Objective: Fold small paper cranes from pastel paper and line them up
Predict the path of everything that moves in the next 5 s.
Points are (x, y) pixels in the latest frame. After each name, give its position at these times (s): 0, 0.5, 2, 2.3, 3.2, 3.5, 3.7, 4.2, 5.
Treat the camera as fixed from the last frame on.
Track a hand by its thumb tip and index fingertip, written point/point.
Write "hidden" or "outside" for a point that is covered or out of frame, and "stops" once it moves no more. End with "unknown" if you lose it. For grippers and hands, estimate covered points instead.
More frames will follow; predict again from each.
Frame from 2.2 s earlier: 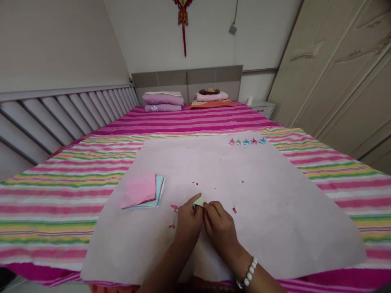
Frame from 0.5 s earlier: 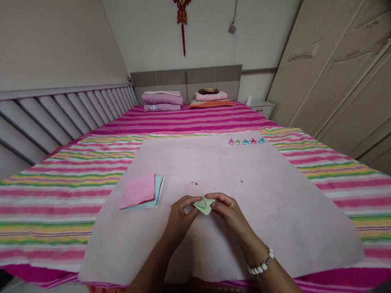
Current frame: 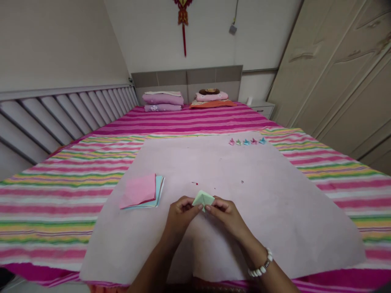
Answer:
light green origami paper: (203, 199) (202, 203) (200, 210) (205, 201) (207, 208) (207, 209) (207, 210) (207, 204) (206, 206)
left hand: (203, 205)/(202, 202) (204, 201)/(203, 209) (199, 194)/(204, 201) (203, 204)/(204, 212) (205, 206)/(208, 212) (205, 208)/(208, 205) (203, 207)/(206, 203) (203, 204)/(197, 201) (202, 202)/(203, 206)
right hand: (206, 205)/(209, 214) (201, 212)/(201, 217) (199, 218)/(202, 227) (204, 209)/(205, 220) (208, 207)/(208, 207) (210, 208)/(208, 203) (211, 208)/(209, 203) (212, 206)/(210, 193) (214, 208)/(210, 207)

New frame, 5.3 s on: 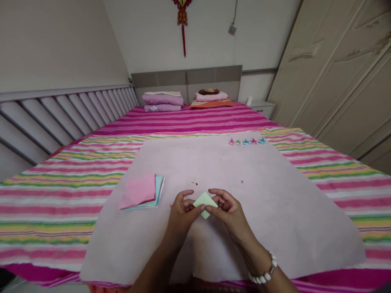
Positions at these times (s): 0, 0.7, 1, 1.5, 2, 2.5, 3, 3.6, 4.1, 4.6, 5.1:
light green origami paper: (205, 203) (204, 200) (202, 200) (204, 211) (203, 209) (203, 211) (202, 217) (204, 213) (202, 210) (207, 211) (209, 215)
left hand: (206, 205)/(197, 193) (205, 205)/(206, 210) (202, 204)/(205, 209) (207, 216)/(211, 221) (199, 210)/(202, 202) (203, 210)/(204, 207) (197, 210)/(202, 211) (206, 211)/(203, 206) (199, 205)/(203, 208) (203, 210)/(207, 215) (203, 213)/(205, 213)
right hand: (206, 206)/(209, 193) (212, 200)/(213, 183) (214, 211)/(209, 189) (209, 208)/(208, 212) (206, 208)/(207, 210) (205, 211)/(205, 208) (208, 215)/(207, 212) (204, 211)/(208, 214) (209, 208)/(212, 213) (211, 202)/(212, 214) (209, 207)/(211, 214)

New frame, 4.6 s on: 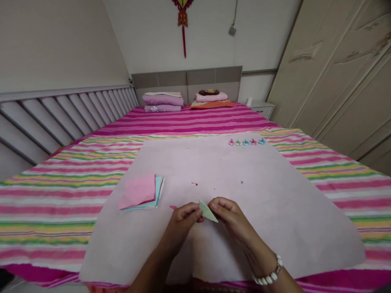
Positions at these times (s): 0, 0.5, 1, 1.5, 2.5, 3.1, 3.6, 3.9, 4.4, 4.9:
left hand: (203, 210)/(207, 215) (203, 213)/(205, 214) (203, 216)/(203, 218) (203, 209)/(205, 210) (206, 207)/(204, 205) (203, 210)/(204, 209) (206, 212)/(209, 209) (203, 208)/(200, 202) (205, 205)/(205, 212) (203, 203)/(203, 210)
right hand: (211, 202)/(212, 214) (209, 207)/(211, 215) (209, 209)/(211, 216) (209, 205)/(205, 207) (207, 207)/(205, 210) (207, 209)/(203, 209) (208, 203)/(208, 211) (207, 208)/(204, 211) (201, 215)/(205, 219) (200, 215)/(206, 226)

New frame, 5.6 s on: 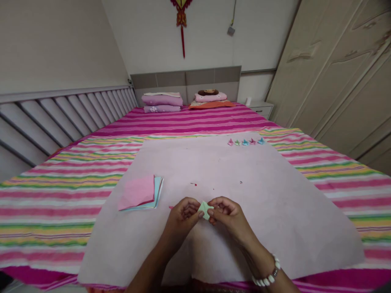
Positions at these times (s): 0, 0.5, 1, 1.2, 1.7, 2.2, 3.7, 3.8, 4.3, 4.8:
light green origami paper: (205, 210) (204, 211) (206, 213) (206, 210) (206, 205) (204, 203) (202, 201) (203, 205) (206, 203) (204, 206)
left hand: (204, 213)/(200, 207) (206, 213)/(202, 211) (207, 213)/(204, 213) (203, 211)/(204, 212) (208, 212)/(204, 211) (207, 208)/(206, 207) (203, 204)/(203, 209) (203, 208)/(203, 213) (203, 205)/(208, 211) (206, 206)/(206, 209)
right hand: (207, 209)/(209, 206) (205, 213)/(207, 209) (207, 212)/(206, 212) (210, 212)/(210, 210) (210, 206)/(207, 203) (205, 206)/(208, 204) (207, 205)/(206, 201) (210, 209)/(204, 196) (211, 203)/(211, 207) (206, 207)/(208, 205)

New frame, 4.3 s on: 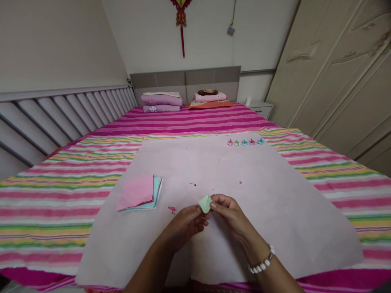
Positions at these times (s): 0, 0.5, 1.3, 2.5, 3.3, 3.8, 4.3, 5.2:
light green origami paper: (205, 203) (204, 207) (205, 214) (205, 209) (204, 204) (206, 196) (204, 192) (203, 192)
left hand: (203, 206)/(208, 212) (205, 206)/(205, 210) (204, 208)/(204, 210) (204, 210)/(206, 214) (196, 201)/(197, 202) (202, 196)/(206, 196) (203, 188)/(205, 191) (201, 191)/(204, 192)
right hand: (210, 204)/(210, 208) (206, 208)/(207, 205) (206, 209)/(206, 210) (206, 211)/(206, 212) (207, 200)/(208, 199) (208, 190)/(207, 194) (205, 188)/(205, 188) (204, 190)/(203, 192)

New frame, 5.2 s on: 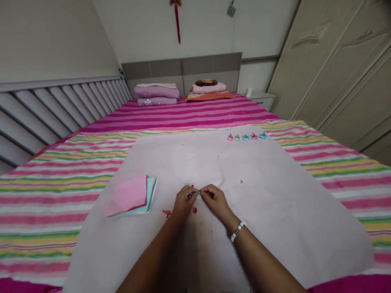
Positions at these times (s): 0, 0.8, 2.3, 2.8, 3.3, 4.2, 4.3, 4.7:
light green origami paper: (200, 195) (199, 192) (210, 159) (216, 146) (221, 137) (217, 138) stops
left hand: (198, 193)/(201, 194) (194, 192)/(196, 191) (183, 197)/(185, 191) unknown
right hand: (201, 192)/(200, 194) (203, 193)/(201, 194) (217, 165)/(214, 166) unknown

